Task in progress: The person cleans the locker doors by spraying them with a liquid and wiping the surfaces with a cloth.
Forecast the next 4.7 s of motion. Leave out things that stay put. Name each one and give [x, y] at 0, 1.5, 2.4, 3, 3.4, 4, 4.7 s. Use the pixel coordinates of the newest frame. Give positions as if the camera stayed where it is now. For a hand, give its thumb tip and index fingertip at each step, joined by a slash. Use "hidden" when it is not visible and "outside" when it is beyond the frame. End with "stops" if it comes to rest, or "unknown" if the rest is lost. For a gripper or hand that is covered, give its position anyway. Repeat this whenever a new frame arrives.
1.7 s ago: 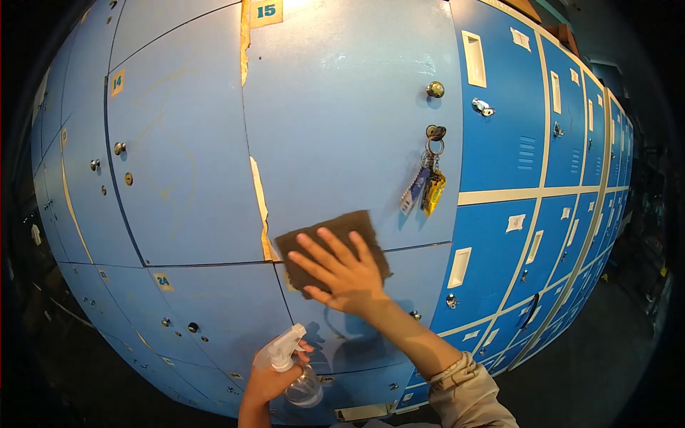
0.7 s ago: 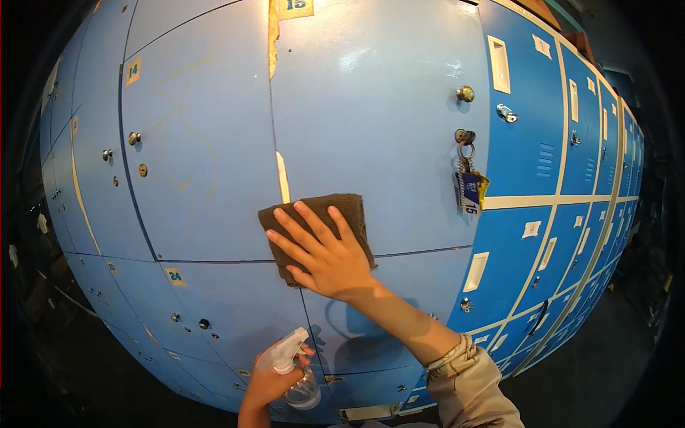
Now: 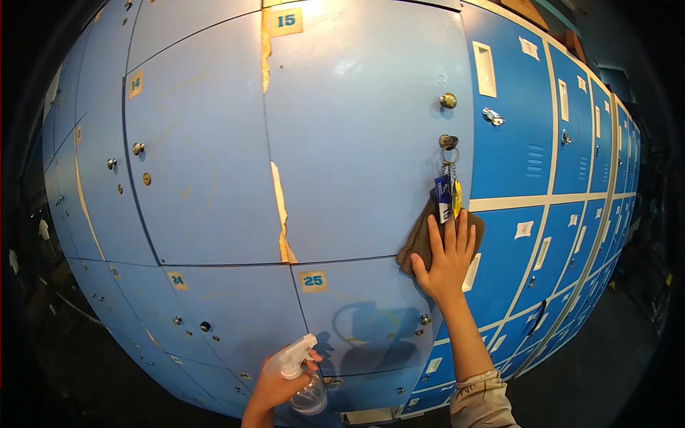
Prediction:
dark brown cleaning cloth: [439, 238] [349, 153] [392, 20] [380, 230] [355, 192] [328, 59] [324, 180]
clear spray bottle with white trigger: [303, 377] [272, 376] [276, 378] [291, 376] [290, 377] [274, 381] [284, 384]
left hand: [309, 375]/[311, 345] [279, 373]/[278, 346] [282, 376]/[279, 351] [297, 375]/[298, 351] [298, 375]/[297, 345] [281, 380]/[277, 352] [291, 383]/[292, 357]
right hand: [411, 253]/[428, 217] [301, 193]/[323, 122] [346, 14]/outside [335, 252]/[353, 207] [322, 207]/[321, 162] [282, 80]/[292, 34] [288, 208]/[280, 157]

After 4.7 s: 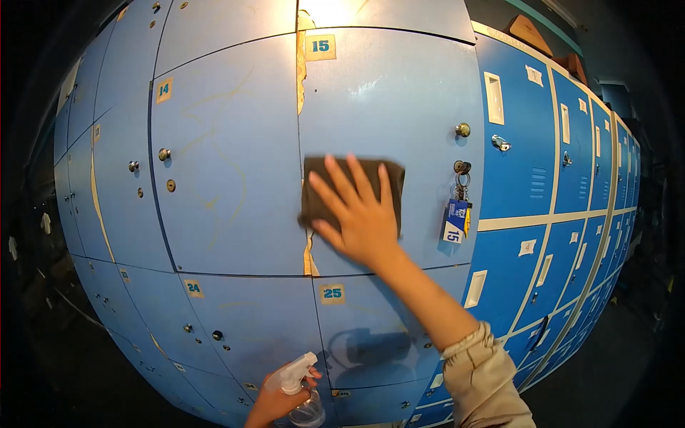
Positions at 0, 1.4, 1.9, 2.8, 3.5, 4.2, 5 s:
dark brown cleaning cloth: [352, 199] [468, 108] [480, 197] [390, 377] outside [258, 421] [344, 386]
clear spray bottle with white trigger: [302, 392] [312, 393] [348, 403] [291, 417] [178, 411] [133, 352] [145, 312]
left hand: [308, 390]/[310, 365] [318, 393]/[316, 369] [355, 401]/[351, 374] [295, 416]/[290, 386] [189, 422]/[182, 389] [144, 355]/[134, 334] [155, 313]/[148, 279]
right hand: [317, 223]/[314, 176] [469, 118]/[458, 89] [478, 211]/[471, 185] [420, 358]/[394, 350] [221, 418]/[211, 404] [278, 418]/[264, 400] [376, 392]/[369, 366]

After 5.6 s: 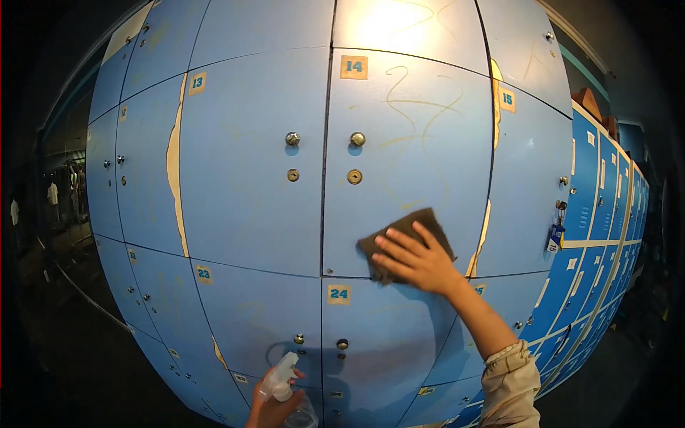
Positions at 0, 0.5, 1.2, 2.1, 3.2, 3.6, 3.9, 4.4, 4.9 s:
dark brown cleaning cloth: [406, 247] [397, 75] [396, 229] [394, 266] [408, 211] [415, 254] [469, 106] [469, 145] [445, 271]
clear spray bottle with white trigger: [289, 394] [269, 386] [275, 385] [274, 383] [271, 388] [293, 384] [293, 384] [300, 381] [318, 383]
left hand: [298, 391]/[291, 365] [275, 387]/[268, 356] [286, 385]/[276, 358] [285, 385]/[278, 356] [283, 393]/[278, 373] [305, 384]/[299, 360] [301, 386]/[298, 358] [311, 378]/[311, 357] [328, 372]/[330, 357]
right hand: [394, 266]/[378, 253] [369, 80]/[369, 56] [384, 247]/[372, 238] [380, 293]/[367, 278] [389, 241]/[376, 207] [401, 279]/[388, 252] [452, 115]/[457, 89] [447, 155]/[450, 125] [420, 291]/[422, 260]

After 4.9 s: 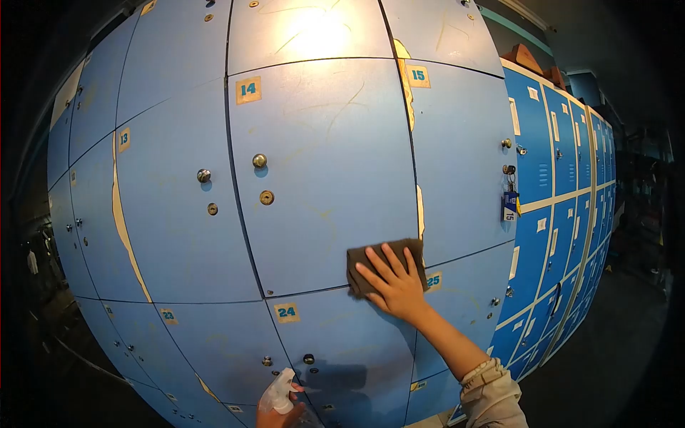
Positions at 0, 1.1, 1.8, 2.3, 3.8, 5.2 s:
dark brown cleaning cloth: [386, 269] [386, 230] [371, 81] [380, 165] [374, 256] [363, 284]
clear spray bottle with white trigger: [286, 401] [269, 408] [273, 403] [266, 403] [266, 402] [274, 404]
left hand: [291, 389]/[292, 374] [284, 410]/[270, 386] [281, 396]/[278, 379] [266, 388]/[274, 387] [279, 406]/[275, 385] [286, 410]/[284, 394]
right hand: [366, 294]/[358, 263] [363, 250]/[357, 220] [347, 87]/[349, 60] [357, 185]/[350, 149] [363, 282]/[345, 255] [361, 308]/[333, 292]

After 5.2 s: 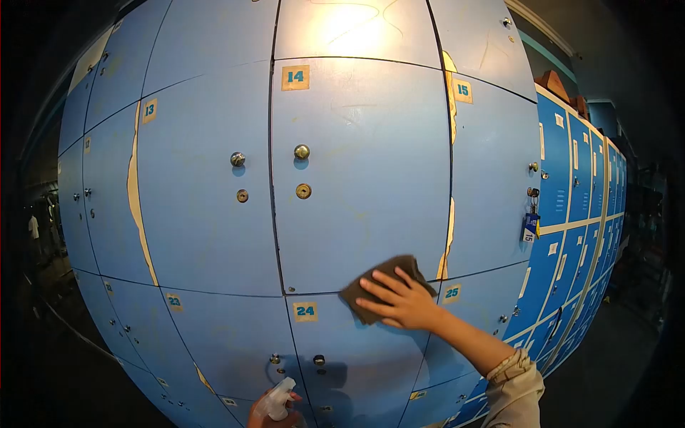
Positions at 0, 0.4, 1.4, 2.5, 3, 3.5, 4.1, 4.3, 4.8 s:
dark brown cleaning cloth: [387, 290] [412, 177] [397, 275] [404, 143] [382, 272] [410, 80] [391, 264] [390, 280] [413, 73]
clear spray bottle with white trigger: [281, 404] [278, 405] [274, 409] [279, 413] [273, 416] [309, 411] [325, 419] [336, 417] [337, 419]
left hand: [293, 411]/[294, 394] [292, 415]/[286, 392] [289, 419]/[287, 403] [291, 420]/[283, 389] [286, 419]/[276, 393] [324, 415]/[308, 387] [340, 419]/[325, 396] [353, 418]/[338, 395] [354, 420]/[339, 393]
right hand: [381, 314]/[358, 295] [404, 197]/[388, 163] [386, 298]/[370, 271] [389, 165]/[377, 130] [377, 299]/[353, 279] [395, 90]/[388, 62] [393, 288]/[367, 273] [396, 306]/[369, 295] [394, 82]/[391, 56]

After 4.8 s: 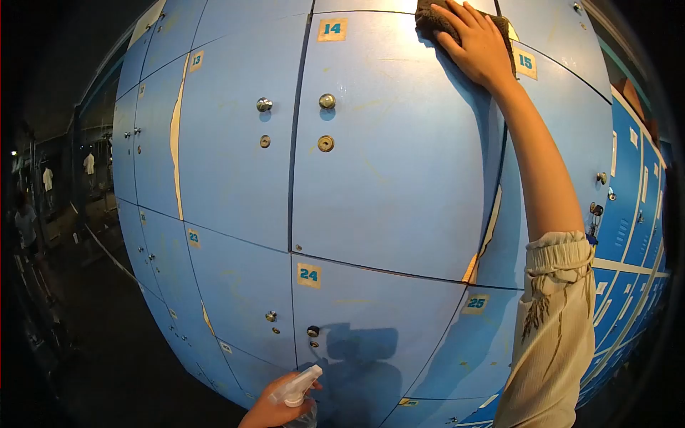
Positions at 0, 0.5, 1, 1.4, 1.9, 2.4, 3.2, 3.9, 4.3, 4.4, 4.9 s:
dark brown cleaning cloth: [463, 32] [410, 260] [428, 101] [442, 29] [409, 273] [456, 63] [418, 274] [467, 32] [450, 149] [430, 225] [456, 167]
clear spray bottle with white trigger: [299, 397] [301, 396] [306, 396] [295, 392] [303, 394] [309, 391] [306, 396] [309, 394] [311, 397] [313, 397] [320, 397]
left hand: [315, 405]/[313, 372] [317, 406]/[316, 374] [322, 404]/[322, 370] [307, 397]/[310, 366] [317, 401]/[317, 371] [320, 399]/[326, 368] [322, 404]/[321, 373] [321, 400]/[326, 369] [320, 399]/[329, 372] [321, 398]/[331, 373] [331, 397]/[339, 371]
right hand: [440, 39]/[438, 12] [407, 288]/[379, 260] [414, 127]/[390, 90] [416, 36]/[412, 7] [406, 305]/[378, 279] [443, 78]/[427, 42] [411, 306]/[385, 277] [445, 32]/[451, 4] [428, 180]/[414, 135] [419, 261]/[397, 224] [439, 197]/[423, 154]

